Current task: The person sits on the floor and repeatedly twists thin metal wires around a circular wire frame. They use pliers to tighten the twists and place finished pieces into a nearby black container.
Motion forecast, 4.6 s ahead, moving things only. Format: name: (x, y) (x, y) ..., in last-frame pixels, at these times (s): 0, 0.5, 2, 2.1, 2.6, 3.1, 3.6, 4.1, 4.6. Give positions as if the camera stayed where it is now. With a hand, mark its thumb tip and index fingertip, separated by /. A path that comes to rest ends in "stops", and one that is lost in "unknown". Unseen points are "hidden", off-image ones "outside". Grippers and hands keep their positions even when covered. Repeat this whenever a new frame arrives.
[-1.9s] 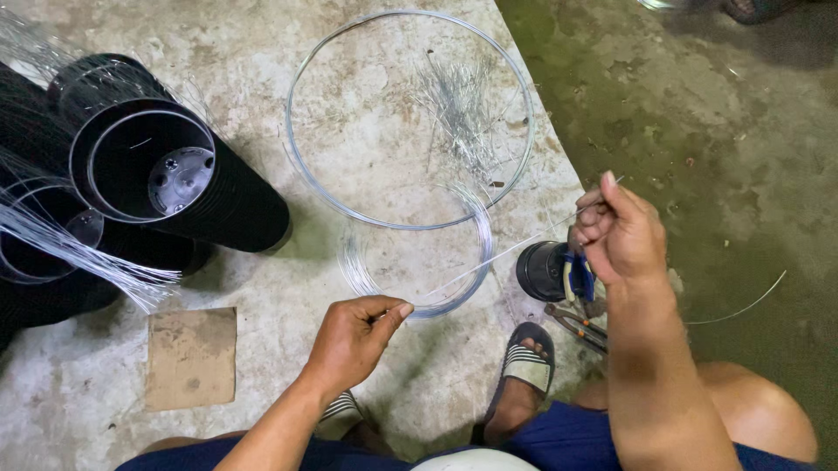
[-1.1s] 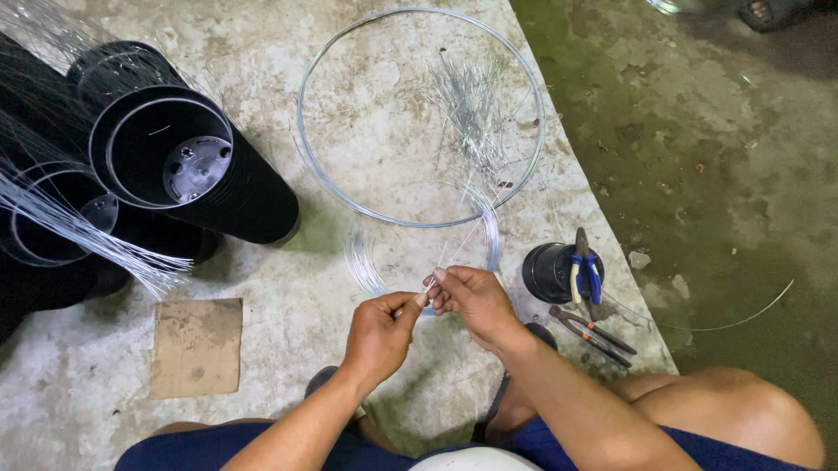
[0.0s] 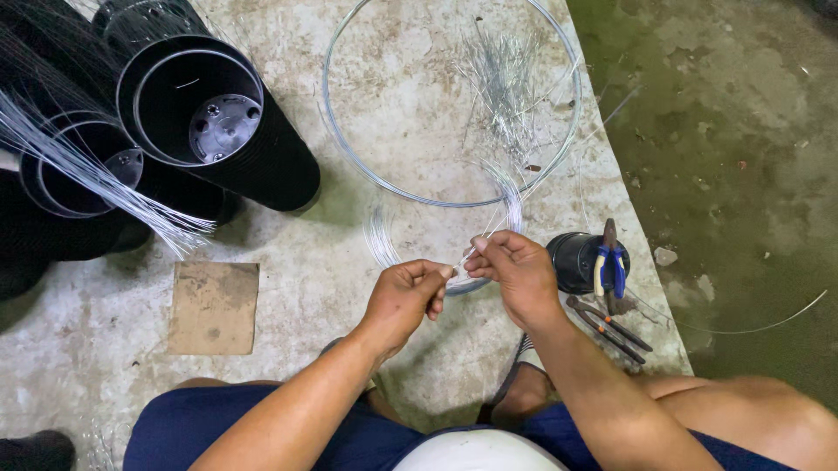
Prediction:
thin silver wire strands: (487, 238) (452, 271) (458, 274) (458, 274) (482, 264) (453, 248) (397, 238) (402, 220) (418, 262)
left hand: (449, 270)/(454, 281) (426, 254)/(422, 239) (427, 239)/(424, 225) (429, 241)/(427, 229) (439, 257)/(439, 245) (377, 220)/(364, 217) (340, 222)/(358, 212) (360, 227)/(378, 215) (419, 247)/(428, 236)
right hand: (481, 243)/(477, 250) (498, 249)/(499, 253) (496, 278)/(500, 285) (498, 277)/(502, 284) (549, 235)/(546, 236) (545, 208)/(541, 207) (585, 251)/(576, 234) (514, 288)/(501, 259) (439, 339)/(421, 332)

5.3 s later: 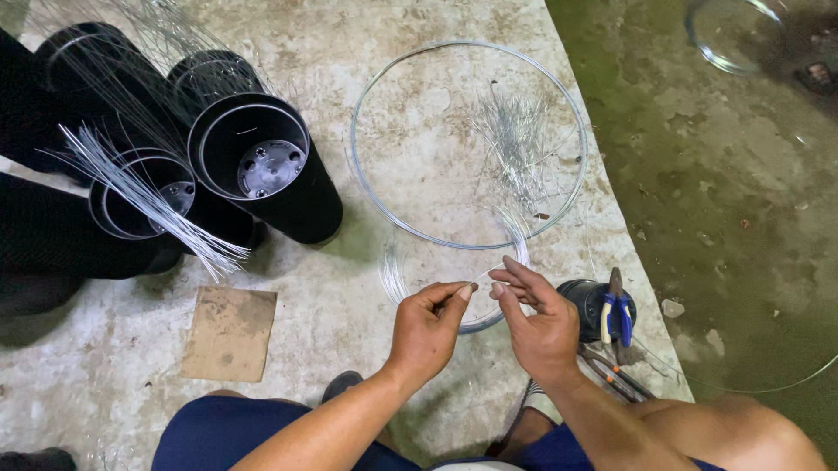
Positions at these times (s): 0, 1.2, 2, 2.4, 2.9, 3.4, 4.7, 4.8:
thin silver wire strands: (479, 285) (429, 321) (447, 314) (453, 317) (452, 316) (482, 314) (462, 305) (463, 305)
left hand: (468, 294)/(474, 289) (423, 263)/(435, 259) (358, 266)/(376, 265) (341, 269)/(360, 270) (368, 252)/(374, 234) (476, 320)/(471, 299) (479, 319)/(482, 319) (479, 319)/(482, 319)
right hand: (499, 290)/(504, 260) (441, 350)/(437, 340) (534, 330)/(539, 325) (541, 331)/(549, 328) (522, 322)/(522, 322) (496, 320)/(494, 321) (489, 326)/(484, 330) (489, 326)/(485, 328)

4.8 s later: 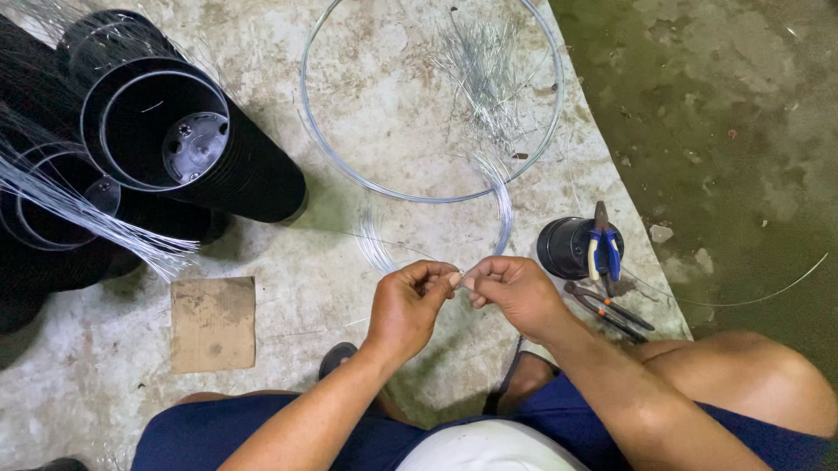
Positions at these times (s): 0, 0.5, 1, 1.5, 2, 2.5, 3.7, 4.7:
thin silver wire strands: (439, 264) (446, 263) (440, 257) (443, 265) (456, 283) (446, 269) (458, 290) (425, 273)
left hand: (455, 278)/(458, 277) (453, 288)/(448, 289) (452, 289)/(446, 294) (463, 296)/(461, 294) (460, 294)/(450, 314) (458, 299)/(460, 293) (462, 295)/(467, 263) (425, 281)/(430, 270)
right hand: (470, 282)/(466, 285) (467, 295)/(464, 293) (475, 296)/(472, 285) (485, 293)/(480, 303) (476, 313)/(471, 294) (485, 290)/(480, 298) (479, 293)/(479, 282) (498, 229)/(483, 222)

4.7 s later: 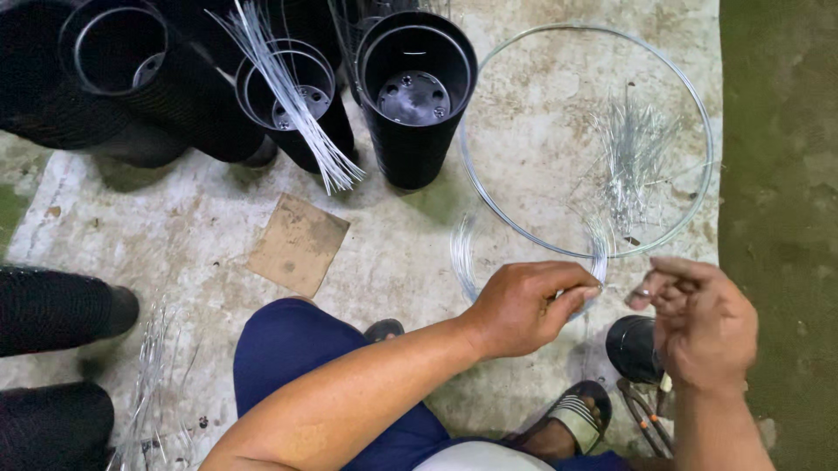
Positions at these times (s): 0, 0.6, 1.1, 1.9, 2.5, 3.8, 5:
thin silver wire strands: (589, 288) (491, 241) (497, 255) (569, 271) (570, 283) (584, 284) (584, 298)
left hand: (589, 295)/(593, 288) (548, 261)/(547, 252) (546, 259)/(543, 251) (570, 271)/(573, 273) (574, 284)/(577, 286) (586, 290)/(587, 282) (584, 305)/(588, 303)
right hand: (669, 285)/(653, 271) (361, 202)/(363, 195) (431, 266)/(427, 271) (601, 286)/(600, 282) (593, 288)/(585, 279) (628, 291)/(607, 286) (621, 291)/(608, 294)

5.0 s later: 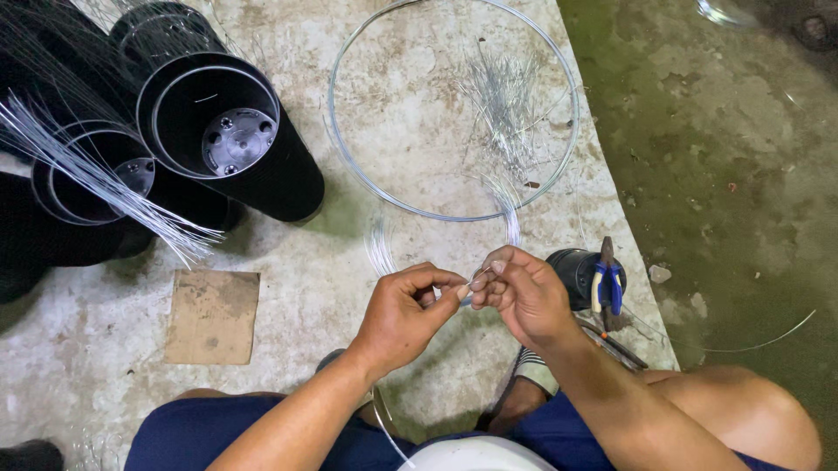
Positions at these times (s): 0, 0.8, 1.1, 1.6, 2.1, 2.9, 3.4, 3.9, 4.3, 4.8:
thin silver wire strands: (466, 284) (463, 279) (466, 279) (467, 278) (460, 275) (459, 273) (462, 285) (475, 290) (486, 310) (463, 290)
left hand: (462, 294)/(466, 290) (457, 286)/(459, 283) (458, 287)/(462, 285) (459, 286)/(462, 287) (453, 275)/(457, 282) (451, 271)/(455, 276) (462, 289)/(460, 287) (470, 301)/(472, 292) (476, 319)/(478, 311) (454, 293)/(458, 284)
right hand: (501, 262)/(490, 270) (486, 277)/(480, 264) (482, 280)/(479, 272) (481, 280)/(478, 272) (483, 281)/(478, 254) (471, 286)/(471, 279) (482, 292)/(476, 279) (489, 281)/(485, 277) (494, 296)/(490, 300) (475, 301)/(469, 300)

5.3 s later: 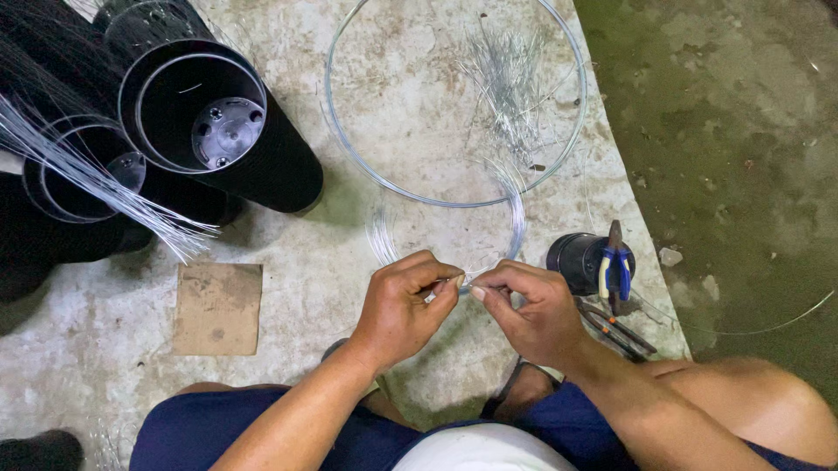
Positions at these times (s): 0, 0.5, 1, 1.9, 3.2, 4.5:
thin silver wire strands: (467, 281) (479, 291) (487, 301) (474, 286) (484, 301) (477, 288)
left hand: (456, 286)/(461, 275) (470, 303)/(473, 292) (473, 313)/(478, 299) (466, 292)/(471, 286) (474, 315)/(476, 305) (466, 290)/(465, 281)
right hand: (479, 294)/(477, 290) (489, 284)/(486, 279) (494, 290)/(490, 296) (490, 295)/(485, 296) (495, 295)/(500, 296) (494, 298)/(492, 299)

